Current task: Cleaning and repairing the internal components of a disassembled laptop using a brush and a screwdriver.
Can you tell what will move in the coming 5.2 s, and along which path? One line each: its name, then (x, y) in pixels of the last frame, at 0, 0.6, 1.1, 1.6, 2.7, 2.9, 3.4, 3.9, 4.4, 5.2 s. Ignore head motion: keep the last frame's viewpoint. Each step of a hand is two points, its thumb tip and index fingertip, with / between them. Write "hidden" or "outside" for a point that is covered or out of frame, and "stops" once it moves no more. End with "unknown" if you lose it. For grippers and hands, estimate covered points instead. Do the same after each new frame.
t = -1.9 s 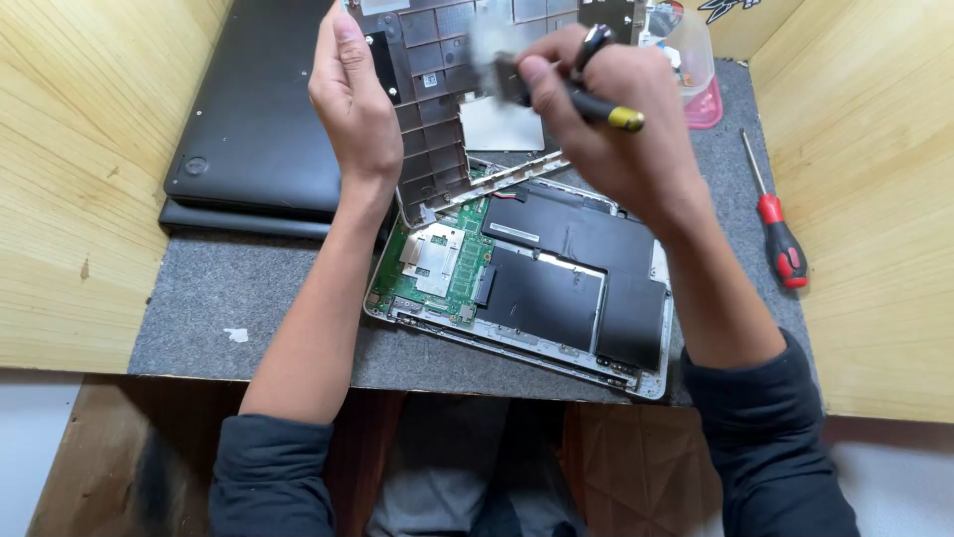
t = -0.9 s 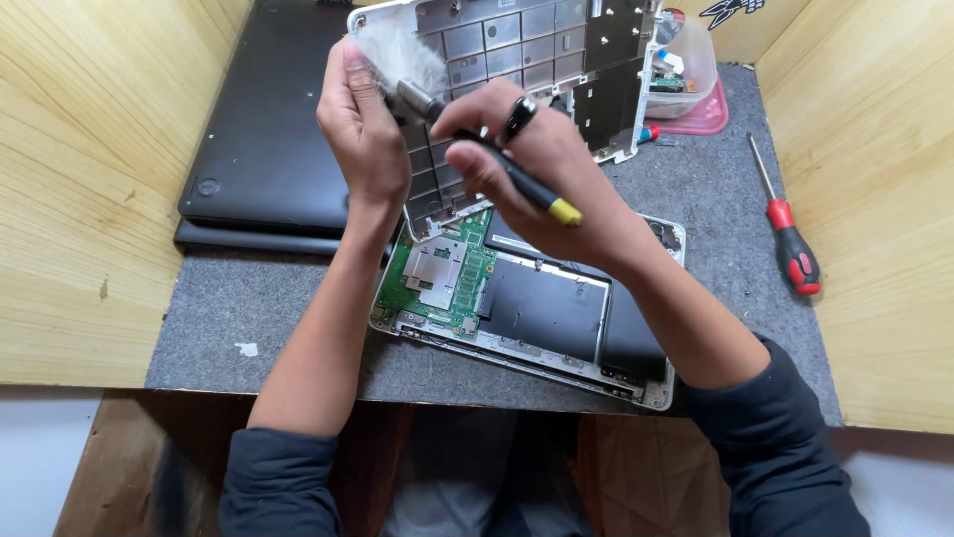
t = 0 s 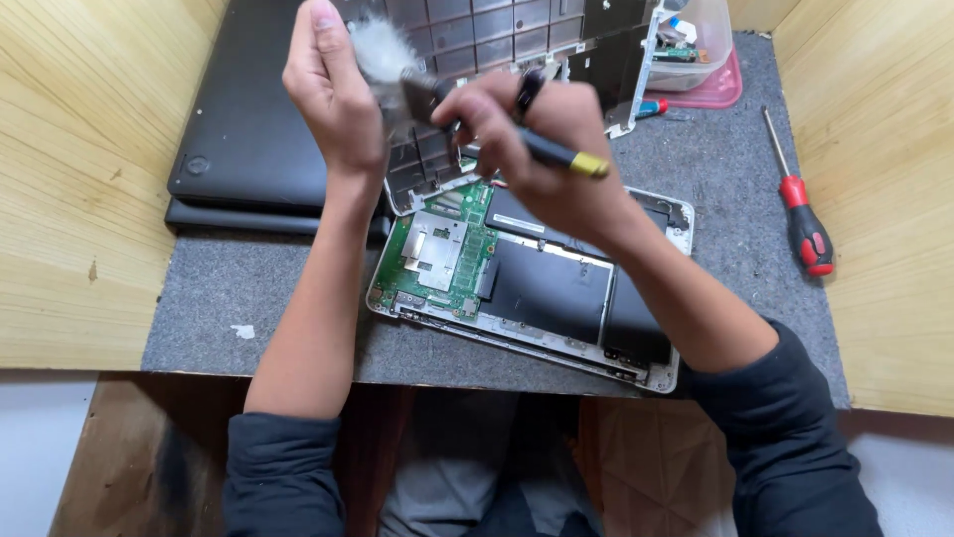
laptop bottom cover: (499, 52) (455, 75) (401, 111) (357, 140) hidden hidden (305, 185) stops
black brush with yellow tip: (470, 113) (641, 45) (477, 153) (508, 125) (488, 213) (583, 144) (687, 163) stops
small teal screwdriver with red cap: (642, 109) (642, 109) (642, 109) (642, 109) (642, 109) (642, 109) (642, 109) (601, 128) (523, 237) (533, 293)
left hand: (320, 20)/(360, 31) (291, 39)/(316, 77) unknown
right hand: (463, 111)/(446, 116) (645, 4)/(613, 40) (459, 161)/(483, 164) (485, 119)/(498, 131) (478, 233)/(489, 217) (565, 150)/(574, 134) (771, 177)/(721, 142) (594, 125)/(590, 117) (504, 238)/(456, 223) (492, 279)/(462, 269)

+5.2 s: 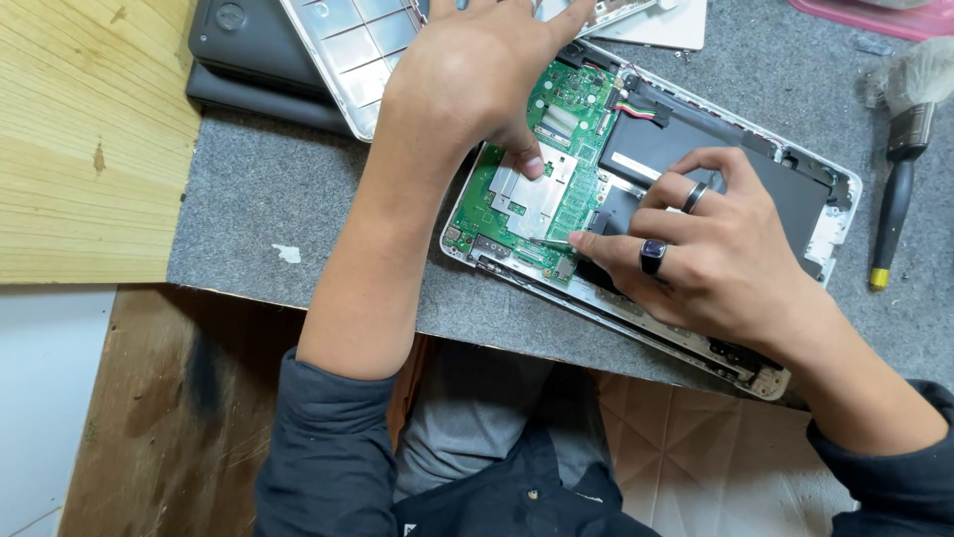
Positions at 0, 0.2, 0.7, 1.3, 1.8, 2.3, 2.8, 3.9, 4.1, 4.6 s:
small teal screwdriver with red cap: (611, 246) (615, 245) (616, 250) (613, 250) (656, 208) (721, 229) (760, 166) (647, 209) (649, 203) (641, 202)
left hand: (524, 177)/outside (523, 174)/(585, 1) (525, 172)/(581, 1) (520, 171)/(580, 5) (520, 173)/(584, 17) (522, 170)/(573, 19) (525, 169)/(568, 29) (519, 170)/(568, 35) (520, 172)/(569, 34) (521, 169)/(561, 37)
right hand: (608, 249)/(578, 231) (606, 247)/(575, 229) (609, 246)/(579, 239) (603, 242)/(576, 242) (672, 230)/(675, 189) (722, 262)/(737, 208) (821, 182)/(795, 149) (594, 218)/(646, 209) (597, 211)/(650, 203) (591, 211)/(639, 196)

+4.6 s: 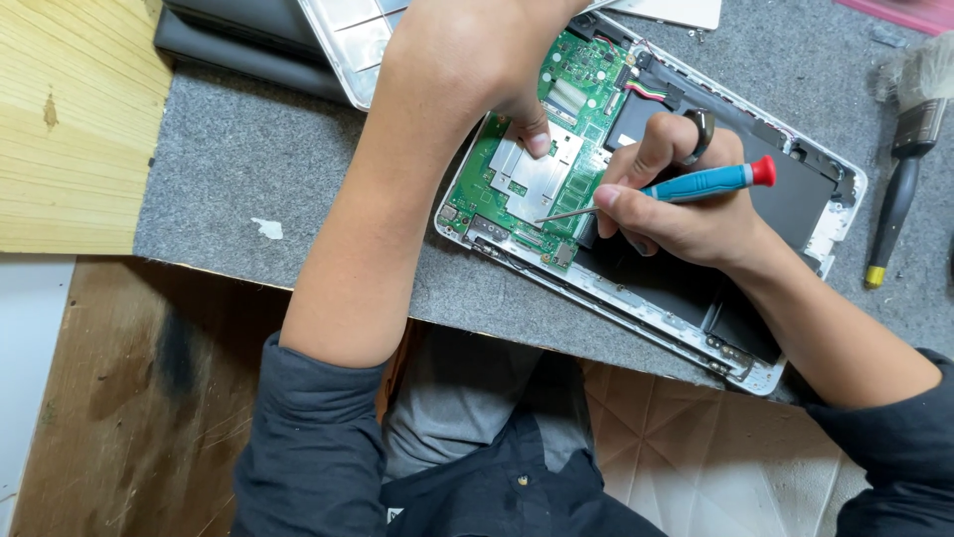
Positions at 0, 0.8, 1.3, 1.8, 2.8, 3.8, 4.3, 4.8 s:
left hand: (526, 151)/(579, 10) (525, 149)/(580, 7) (529, 152)/(573, 10) (527, 151)/(572, 15) (520, 152)/(586, 1) (520, 146)/outside (515, 144)/outside (514, 144)/outside
right hand: (604, 199)/(655, 186) (601, 199)/(649, 192) (599, 203)/(648, 202) (602, 199)/(645, 196) (601, 196)/(634, 199) (603, 201)/(646, 205) (605, 192)/(640, 200) (605, 194)/(638, 204)

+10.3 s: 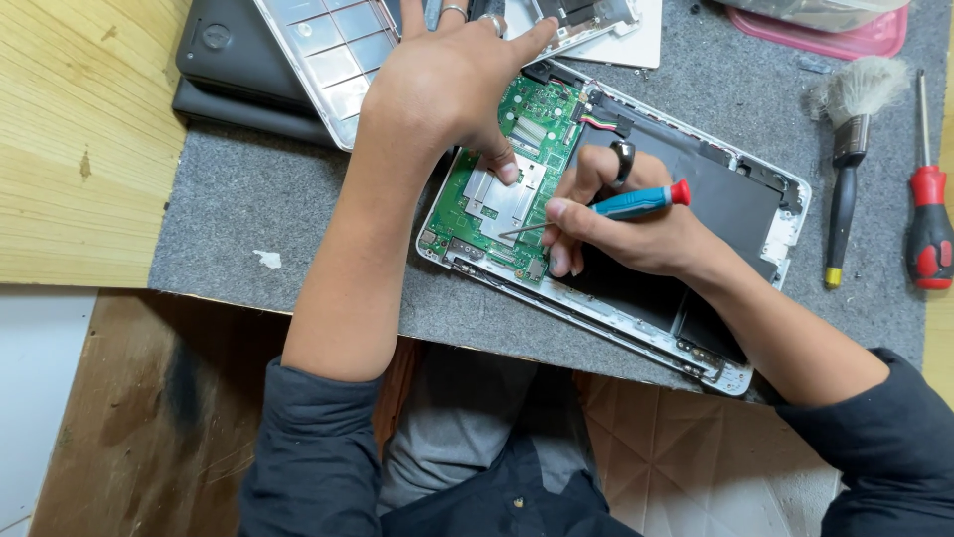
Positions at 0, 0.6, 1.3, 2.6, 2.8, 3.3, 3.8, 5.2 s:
small teal screwdriver with red cap: (598, 210) (600, 207) (599, 209) (585, 224) stops
right hand: (554, 212)/(582, 214) (556, 211)/(588, 211) (556, 211)/(590, 208) (548, 227)/(580, 219) (543, 235)/(576, 229) (543, 237)/(571, 231) (547, 234)/(579, 228) (543, 233)/(570, 227)

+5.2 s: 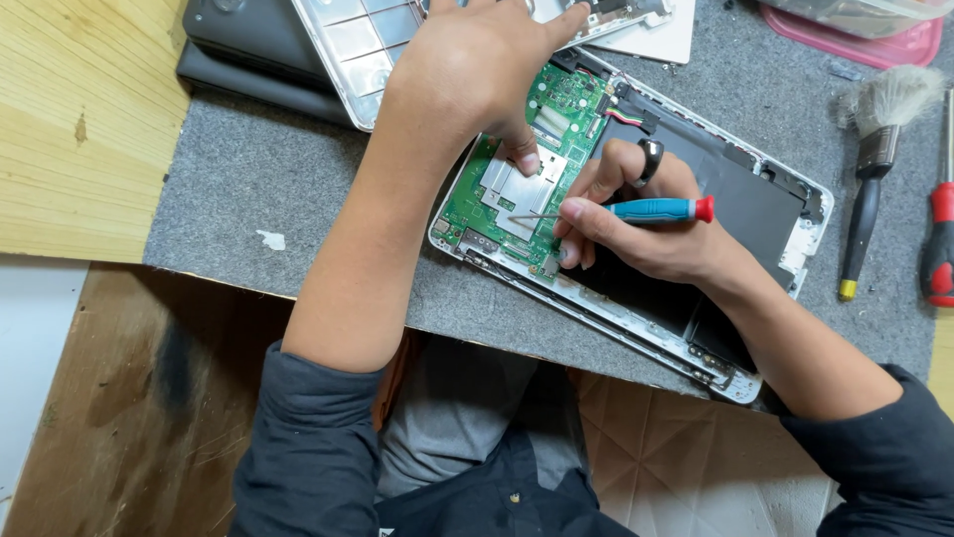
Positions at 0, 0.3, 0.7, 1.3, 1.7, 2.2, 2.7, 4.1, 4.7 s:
right hand: (570, 221)/(599, 217) (569, 222)/(598, 224) (569, 214)/(606, 212) (574, 215)/(603, 215) (575, 214)/(609, 212) (573, 213)/(605, 211) (574, 210)/(607, 209) (576, 207)/(611, 200) (574, 214)/(609, 212)

